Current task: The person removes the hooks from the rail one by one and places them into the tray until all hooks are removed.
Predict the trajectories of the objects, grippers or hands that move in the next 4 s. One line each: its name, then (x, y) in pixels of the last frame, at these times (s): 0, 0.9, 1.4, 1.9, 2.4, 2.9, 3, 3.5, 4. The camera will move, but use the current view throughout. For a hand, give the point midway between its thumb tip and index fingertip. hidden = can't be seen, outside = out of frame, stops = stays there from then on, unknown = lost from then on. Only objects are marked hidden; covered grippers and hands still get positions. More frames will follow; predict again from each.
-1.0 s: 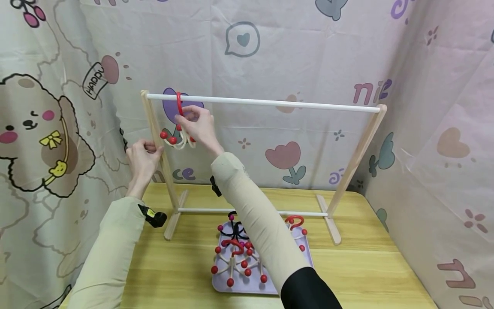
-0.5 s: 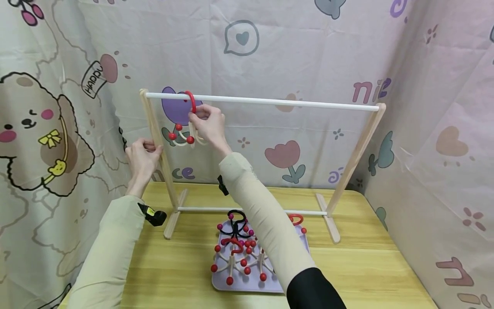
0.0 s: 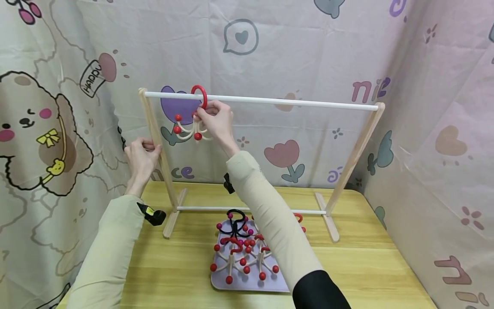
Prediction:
red and cream multi-prong hook: (196, 122) (219, 137) (253, 170) (283, 200) (293, 227) (297, 242) (297, 243) (296, 250) (295, 253)
right hand: (192, 108) (219, 127) (257, 161) (291, 193) (301, 223) (306, 237) (306, 239) (305, 246) (302, 250)

